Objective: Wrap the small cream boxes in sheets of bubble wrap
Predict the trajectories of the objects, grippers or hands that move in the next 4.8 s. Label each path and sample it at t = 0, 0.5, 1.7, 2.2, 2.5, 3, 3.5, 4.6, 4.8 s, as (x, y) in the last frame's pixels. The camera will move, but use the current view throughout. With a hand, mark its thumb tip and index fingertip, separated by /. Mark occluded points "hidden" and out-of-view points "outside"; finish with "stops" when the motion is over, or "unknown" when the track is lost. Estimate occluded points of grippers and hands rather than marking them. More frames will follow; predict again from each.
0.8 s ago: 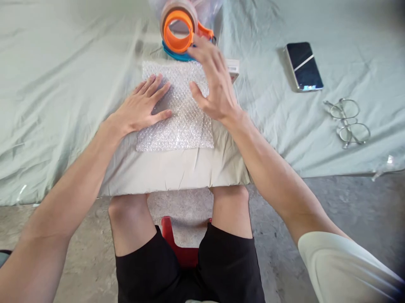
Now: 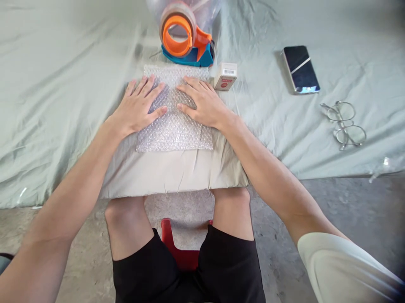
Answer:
small cream box: (226, 77) hidden (226, 59) (179, 76) (169, 95) (171, 99) (171, 99) (175, 96) (175, 94)
left hand: (168, 103)/(165, 83) (167, 101)/(162, 81) (166, 102)/(162, 82) (159, 96)/(162, 84) (150, 94)/(160, 83) (144, 91)/(158, 86) (138, 90)/(155, 81) (138, 91)/(155, 85) (140, 92)/(156, 87)
right hand: (176, 107)/(171, 88) (203, 74)/(205, 49) (208, 71)/(218, 25) (179, 88)/(174, 48) (174, 107)/(167, 78) (180, 90)/(170, 78) (188, 87)/(172, 77) (177, 105)/(167, 84) (176, 106)/(167, 85)

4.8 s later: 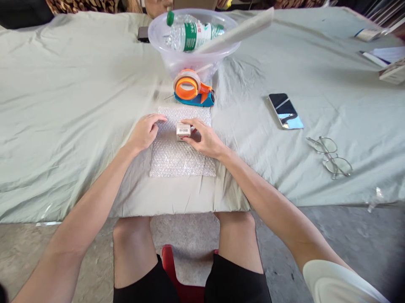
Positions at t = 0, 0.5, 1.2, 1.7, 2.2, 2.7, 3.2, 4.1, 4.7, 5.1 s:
left hand: (154, 126)/(167, 122) (154, 117)/(160, 115) (169, 130)/(170, 112) (170, 129)/(166, 111) (170, 121)/(164, 113) (169, 123)/(157, 139) (170, 127)/(156, 138) (179, 124)/(166, 139) (178, 122)/(165, 138) (180, 126)/(176, 136)
right hand: (183, 138)/(177, 123) (192, 125)/(186, 112) (197, 121)/(198, 111) (195, 115)/(199, 108) (186, 126)/(187, 117) (189, 140)/(205, 147) (192, 127)/(190, 131) (184, 134)/(183, 137) (179, 145)/(173, 136) (182, 137)/(178, 139)

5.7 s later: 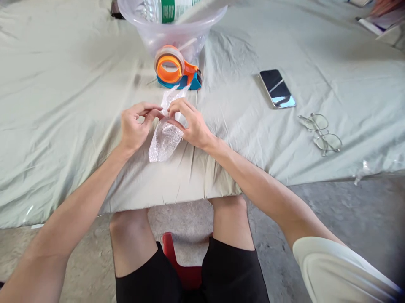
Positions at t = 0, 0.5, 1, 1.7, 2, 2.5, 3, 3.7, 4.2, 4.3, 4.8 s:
sheet of bubble wrap: (168, 126) (167, 127) (169, 125) (169, 125) (170, 127) (168, 134) (168, 136) (171, 129) (168, 120) (169, 118) (170, 115)
left hand: (160, 109)/(162, 114) (168, 117)/(156, 104) (168, 117)/(170, 112) (171, 120)/(167, 102) (171, 116)/(164, 109) (172, 117)/(168, 115) (165, 132)/(163, 124) (166, 131)/(162, 120) (169, 123)/(165, 118) (168, 122)/(166, 119) (166, 122)/(164, 123)
right hand: (167, 120)/(169, 121) (167, 117)/(173, 105) (169, 115)/(173, 99) (166, 116)/(167, 100) (169, 116)/(168, 102) (168, 115)/(169, 118) (169, 131)/(163, 115) (162, 121)/(164, 116) (164, 133)/(167, 120) (163, 131)/(167, 119) (161, 117)/(179, 119)

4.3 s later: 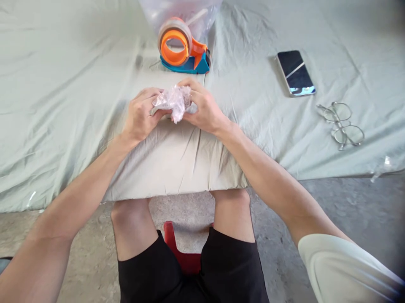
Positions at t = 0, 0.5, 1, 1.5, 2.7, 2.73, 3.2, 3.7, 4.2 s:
sheet of bubble wrap: (173, 103) (175, 100) (175, 100) (175, 108) (174, 111) (175, 109) (175, 111) (172, 122) (180, 125)
left hand: (173, 108)/(170, 104) (171, 107)/(168, 109) (174, 102)/(166, 87) (173, 98)/(169, 96) (183, 125)/(174, 93) (183, 126)/(175, 93) (176, 126)/(176, 99) (182, 129)/(171, 116) (183, 132)/(179, 130)
right hand: (167, 117)/(171, 105) (165, 101)/(185, 104) (168, 98)/(186, 106) (169, 97)/(180, 97) (172, 115)/(167, 98) (172, 115)/(168, 98) (166, 124)/(169, 103) (179, 120)/(174, 121) (223, 60)/(196, 101)

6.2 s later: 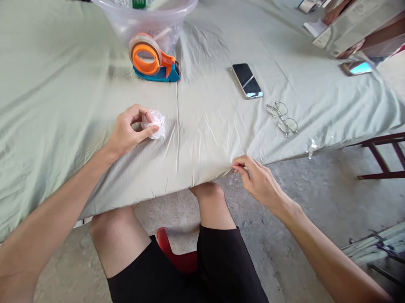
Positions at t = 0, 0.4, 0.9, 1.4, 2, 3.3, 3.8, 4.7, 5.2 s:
sheet of bubble wrap: (153, 125) (152, 125) (154, 124) (155, 126) (151, 123) (152, 127) (155, 126) (158, 133) (156, 130)
strip of clear tape: (233, 176) (242, 171) (172, 115) (149, 114) (149, 116) hidden hidden hidden hidden
left hand: (160, 128)/(148, 123) (160, 128)/(149, 123) (159, 127)/(150, 124) (155, 121)/(150, 117) (155, 124)/(151, 112) (158, 123)/(149, 89) (158, 125)/(156, 103) (161, 124)/(166, 108) (168, 141)/(162, 102)
right hand: (237, 166)/(233, 171) (246, 160)/(236, 156) (168, 113)/(165, 94) (148, 117)/(143, 93) (156, 118)/(137, 99) (150, 111)/(144, 98) (150, 111)/(153, 114) (144, 113)/(155, 117) (147, 114)/(157, 121)

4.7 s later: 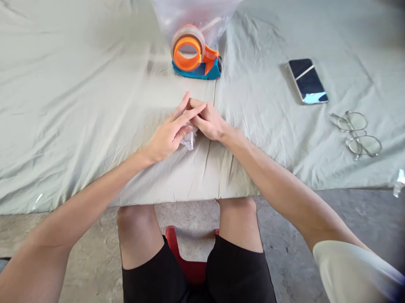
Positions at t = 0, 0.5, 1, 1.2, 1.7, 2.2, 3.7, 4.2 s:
sheet of bubble wrap: (188, 136) (187, 132) (188, 132) (189, 134) (187, 129) (188, 123) (190, 123) (188, 121)
strip of clear tape: hidden hidden hidden hidden hidden hidden (198, 106) (217, 85)
left hand: (194, 127)/(202, 110) (198, 147)/(198, 102) (194, 134)/(199, 112) (188, 124)/(186, 121) (163, 98)/(166, 99) (191, 136)/(189, 96) (191, 122)/(189, 109) (189, 121)/(189, 112)

